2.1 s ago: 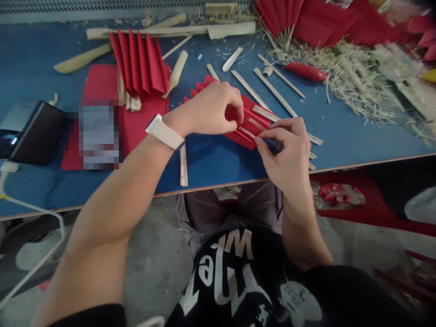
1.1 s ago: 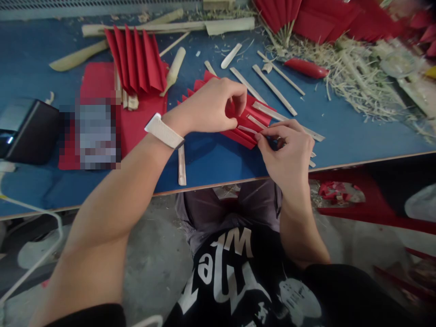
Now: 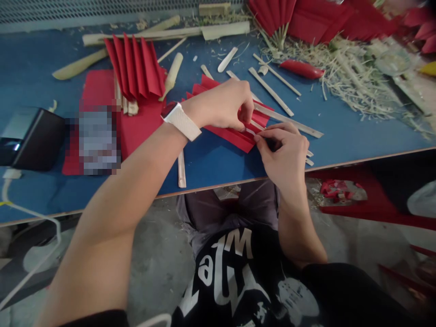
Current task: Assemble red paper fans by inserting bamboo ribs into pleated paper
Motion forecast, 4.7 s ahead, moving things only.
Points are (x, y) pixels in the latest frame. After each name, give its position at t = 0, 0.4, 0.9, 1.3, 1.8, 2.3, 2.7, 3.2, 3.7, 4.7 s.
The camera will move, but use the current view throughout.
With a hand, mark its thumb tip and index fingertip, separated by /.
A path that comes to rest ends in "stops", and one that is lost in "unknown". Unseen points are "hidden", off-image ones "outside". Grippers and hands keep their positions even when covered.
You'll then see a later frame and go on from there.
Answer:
left hand: (240, 126)/(241, 129) (244, 127)/(242, 131) (242, 126)/(246, 131) (235, 125)/(238, 129) (245, 128)/(246, 129) (243, 126)/(253, 131) (259, 126)/(255, 141) (263, 122)/(254, 133) (273, 111)/(271, 128) (271, 117)/(263, 134)
right hand: (256, 137)/(251, 137) (255, 140)/(255, 138) (258, 135)/(257, 118) (258, 137)/(256, 119) (262, 136)/(259, 115) (262, 138)/(264, 115) (260, 141)/(264, 115) (263, 132)/(268, 110) (265, 131)/(273, 106) (265, 128)/(270, 102)

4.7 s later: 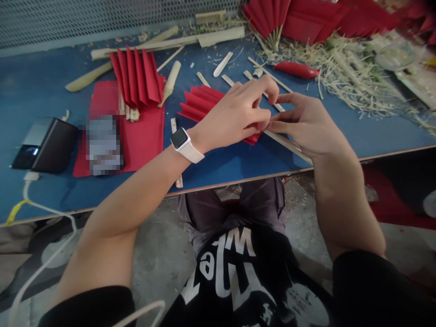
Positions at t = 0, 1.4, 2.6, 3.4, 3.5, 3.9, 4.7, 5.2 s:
pleated red fan paper with ribs: (223, 114) (224, 115) (222, 116) (222, 116) (222, 116) (229, 123) stops
flat bamboo rib: (229, 81) (229, 81) (229, 81) (244, 88) (251, 63) (335, 93) (294, 158) (282, 155)
left hand: (263, 119)/(258, 135) (259, 119)/(272, 119) (223, 46)/(205, 54) (248, 163)/(257, 169) (247, 138)/(248, 139) (250, 125)/(243, 117) (260, 133)/(256, 134) (236, 126)/(237, 131)
right hand: (260, 130)/(264, 104) (258, 131)/(267, 103) (270, 110)/(263, 100) (243, 93)/(241, 84) (246, 73)/(248, 64) (308, 84)/(324, 95) (289, 153)/(282, 158) (291, 161)/(281, 160)

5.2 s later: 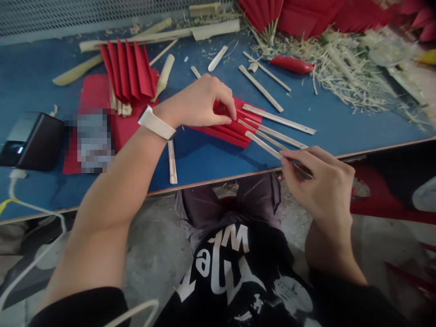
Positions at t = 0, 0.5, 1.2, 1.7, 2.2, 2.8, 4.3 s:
left hand: (231, 121)/(233, 126) (232, 120)/(232, 127) (236, 125)/(236, 132) (238, 127)/(237, 134) (237, 128)/(232, 135) (240, 130)/(234, 133) (239, 126)/(236, 131)
right hand: (286, 156)/(276, 156) (271, 148)/(261, 150) (271, 145)/(262, 147) (271, 145)/(265, 146) (274, 147)/(271, 147) (294, 163)/(291, 163) (298, 163)/(296, 168)

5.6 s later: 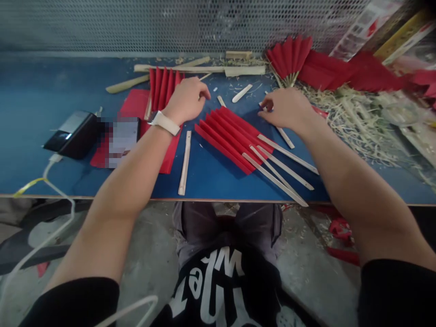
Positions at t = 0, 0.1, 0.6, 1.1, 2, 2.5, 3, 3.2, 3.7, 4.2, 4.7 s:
flat bamboo rib: (279, 129) (277, 125) (277, 113) (277, 97) (265, 120) stops
thin roll of white tape: hidden hidden hidden hidden hidden hidden hidden (268, 73) (250, 103) (258, 109) (258, 113)
left hand: (208, 96)/(212, 103) (206, 98)/(213, 103) (215, 99)/(221, 103) (221, 100)/(236, 103) (218, 97)/(226, 97) (219, 90)/(216, 97) (223, 96)/(224, 95) (253, 96)/(246, 91) (255, 109)/(251, 100) (255, 110)/(254, 113) (256, 118)/(250, 118)
right hand: (258, 115)/(264, 112) (259, 112)/(267, 110) (270, 100)/(267, 89) (266, 75)/(278, 61) (292, 98)/(291, 92) unknown

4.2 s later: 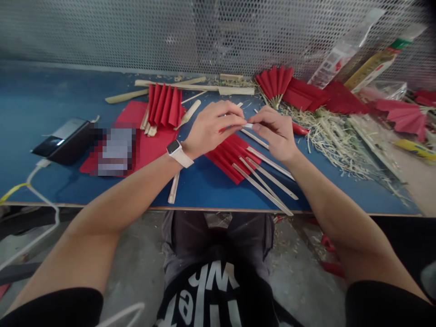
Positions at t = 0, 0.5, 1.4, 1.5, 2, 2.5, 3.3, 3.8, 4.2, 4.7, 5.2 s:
thin roll of white tape: (247, 125) (247, 128) (239, 113) (240, 115) (240, 119) (240, 122) (245, 125) (248, 119) (250, 131) (302, 107) hidden
short piece of white tape: hidden hidden hidden hidden hidden hidden hidden (284, 67) (270, 71) hidden hidden
left hand: (244, 126)/(244, 128) (245, 132)/(240, 132) (244, 127)/(240, 132) (244, 126)/(242, 132) (242, 124)/(243, 130) (238, 120)/(238, 129) (241, 120)/(237, 134) (252, 109)/(237, 128) (263, 131)/(241, 140) (244, 139)/(248, 132) (235, 166)/(225, 159)
right hand: (251, 127)/(243, 130) (249, 127)/(246, 130) (244, 125)/(246, 123) (247, 124)/(247, 123) (251, 123)/(254, 122) (245, 127)/(251, 123) (255, 132)/(247, 141) (253, 122)/(282, 82) (252, 144)/(272, 86) (294, 117)/(324, 80) unknown

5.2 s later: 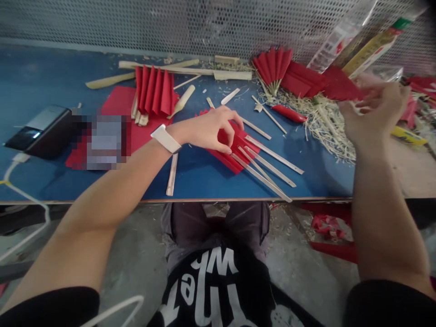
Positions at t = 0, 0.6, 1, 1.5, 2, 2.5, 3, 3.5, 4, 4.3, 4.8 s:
short piece of white tape: hidden (250, 167) (254, 172) (256, 168) (254, 173) (245, 169) (241, 165) stops
left hand: (233, 156)/(222, 149) (236, 163)/(229, 155) (240, 157)/(235, 156) (247, 162)/(244, 164) (243, 169)/(238, 172) (239, 167)/(234, 166) (233, 154)/(231, 154) (233, 155)/(229, 157) (234, 156)/(231, 157) (236, 156)/(230, 158) (236, 161)/(232, 162)

